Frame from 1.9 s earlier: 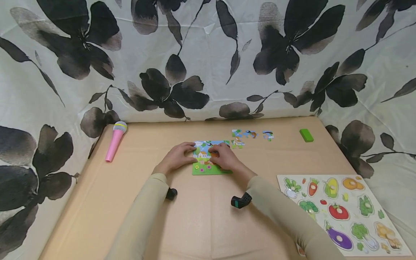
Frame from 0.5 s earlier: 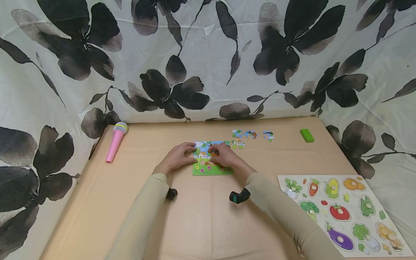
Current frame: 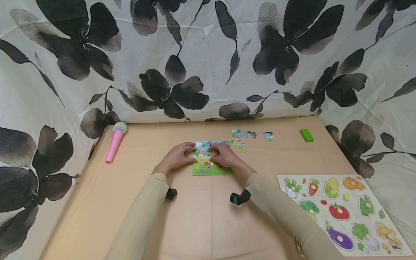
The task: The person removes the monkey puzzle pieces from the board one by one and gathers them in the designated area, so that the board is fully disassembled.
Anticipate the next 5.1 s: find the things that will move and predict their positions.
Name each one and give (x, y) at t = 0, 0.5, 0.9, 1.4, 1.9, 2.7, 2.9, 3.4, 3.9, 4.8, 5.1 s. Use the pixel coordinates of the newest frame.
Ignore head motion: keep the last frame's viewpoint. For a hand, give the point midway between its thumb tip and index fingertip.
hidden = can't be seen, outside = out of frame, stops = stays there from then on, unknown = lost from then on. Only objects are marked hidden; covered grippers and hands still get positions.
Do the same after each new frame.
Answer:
monkey face puzzle piece: (212, 155) (212, 155) (213, 156) (213, 157) (211, 158) (216, 156) (222, 153) (244, 148) (253, 147) stops
right hand: (208, 157) (208, 157) (208, 159) (208, 160) (208, 161) (214, 153) (221, 149) (244, 143) (254, 144) stops

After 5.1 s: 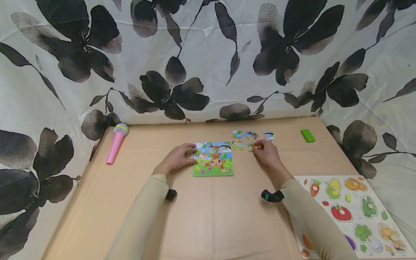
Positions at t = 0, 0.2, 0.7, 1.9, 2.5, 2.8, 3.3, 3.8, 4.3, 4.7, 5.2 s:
right hand: (254, 147) (254, 147) (251, 149) (222, 156) (218, 158) stops

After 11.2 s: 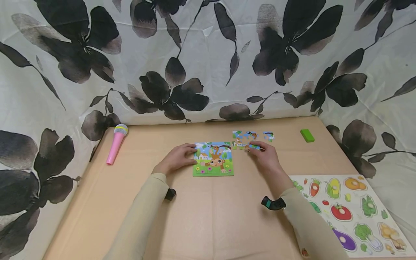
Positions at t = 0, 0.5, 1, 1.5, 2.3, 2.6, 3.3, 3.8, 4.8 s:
blue and green puzzle piece: (255, 147) (276, 146) (271, 147) stops
right hand: (249, 146) (274, 145) (270, 146) (269, 147) (264, 143) (238, 146) (204, 163) (200, 168) (198, 168)

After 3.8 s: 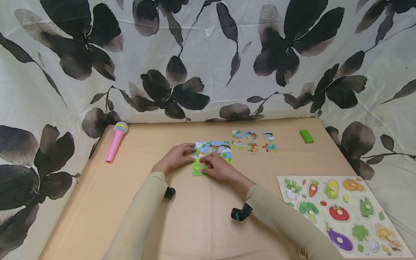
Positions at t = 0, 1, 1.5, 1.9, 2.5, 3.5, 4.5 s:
green flowered corner puzzle piece: (199, 167) (200, 166) (199, 166) (199, 166) (203, 164) (230, 162) (238, 157)
right hand: (200, 167) (198, 167) (198, 169) (199, 168) (204, 162) (227, 159) (238, 156)

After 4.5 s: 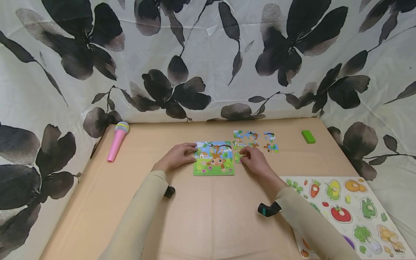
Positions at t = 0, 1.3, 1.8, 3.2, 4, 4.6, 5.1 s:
right hand: (240, 157) (240, 159) (224, 156) (211, 168) (210, 168) (212, 169) (215, 167)

